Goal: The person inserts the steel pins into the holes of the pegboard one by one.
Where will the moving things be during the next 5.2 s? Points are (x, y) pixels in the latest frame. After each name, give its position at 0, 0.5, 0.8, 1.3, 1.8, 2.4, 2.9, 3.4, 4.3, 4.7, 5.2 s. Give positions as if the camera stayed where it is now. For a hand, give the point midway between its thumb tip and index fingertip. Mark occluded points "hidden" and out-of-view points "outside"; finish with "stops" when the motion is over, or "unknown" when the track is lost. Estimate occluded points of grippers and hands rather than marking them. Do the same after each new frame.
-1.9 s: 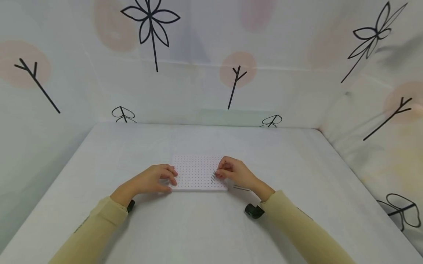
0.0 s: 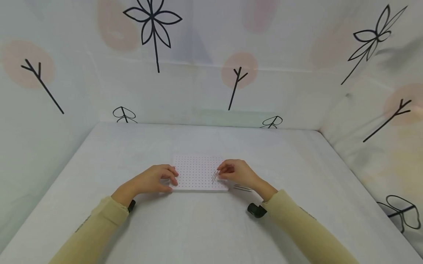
thin steel pin: hidden hidden (235, 176) (238, 176) (237, 176) (237, 177) (235, 172) (232, 170) (221, 176) (218, 176) (217, 177)
right hand: (225, 176) (234, 176) (238, 178) (244, 178) (242, 176) (241, 177) (240, 173) (238, 172) (229, 175) (226, 176) (224, 176)

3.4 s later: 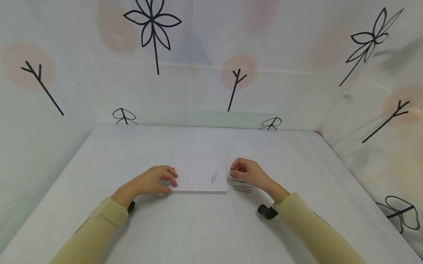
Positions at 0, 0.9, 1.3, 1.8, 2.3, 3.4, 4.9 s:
thin steel pin: (232, 171) (221, 177) (217, 177) stops
right hand: (237, 173) (228, 176) (225, 177) (224, 177) (223, 179) (235, 180) (242, 182)

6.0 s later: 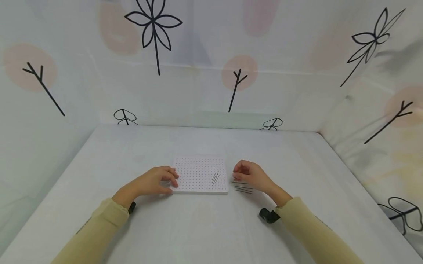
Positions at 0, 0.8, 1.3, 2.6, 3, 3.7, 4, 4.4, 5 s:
thin steel pin: (235, 175) (225, 179) (220, 181) (218, 183) stops
right hand: (240, 175) (233, 178) (229, 179) (225, 184) (229, 185) (236, 184) (238, 185) (243, 185) (246, 184)

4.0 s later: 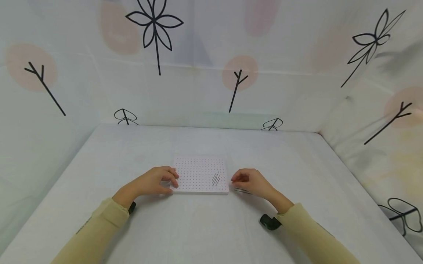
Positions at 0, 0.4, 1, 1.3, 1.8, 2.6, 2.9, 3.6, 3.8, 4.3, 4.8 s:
thin steel pin: (240, 183) (240, 183) (240, 183) (239, 183) (239, 184) (238, 182) (236, 178) (232, 173) (229, 173) (224, 174) (220, 175)
right hand: (238, 185) (243, 185) (246, 184) (245, 184) (243, 185) (244, 183) (243, 179) (237, 175) (235, 174) (231, 174) (228, 175)

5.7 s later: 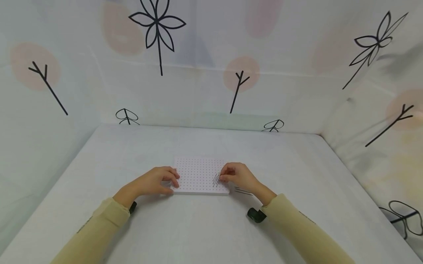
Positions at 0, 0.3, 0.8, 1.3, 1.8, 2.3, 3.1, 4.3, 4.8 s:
thin steel pin: (243, 188) (243, 188) (243, 188) (243, 188) (243, 188) (242, 189) (241, 189) (235, 177) (229, 178)
right hand: (226, 179) (227, 180) (233, 180) (240, 183) (245, 187) (246, 189) (246, 190) (240, 178) (236, 177)

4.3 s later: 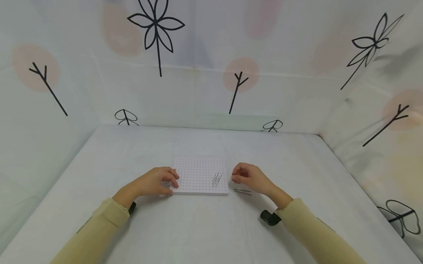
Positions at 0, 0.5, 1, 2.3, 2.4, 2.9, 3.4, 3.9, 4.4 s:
thin steel pin: (234, 177) (228, 178) (223, 179) (220, 179) stops
right hand: (239, 178) (235, 177) (230, 178) (228, 178) (228, 178) (228, 178) (228, 180) (227, 182) (233, 182)

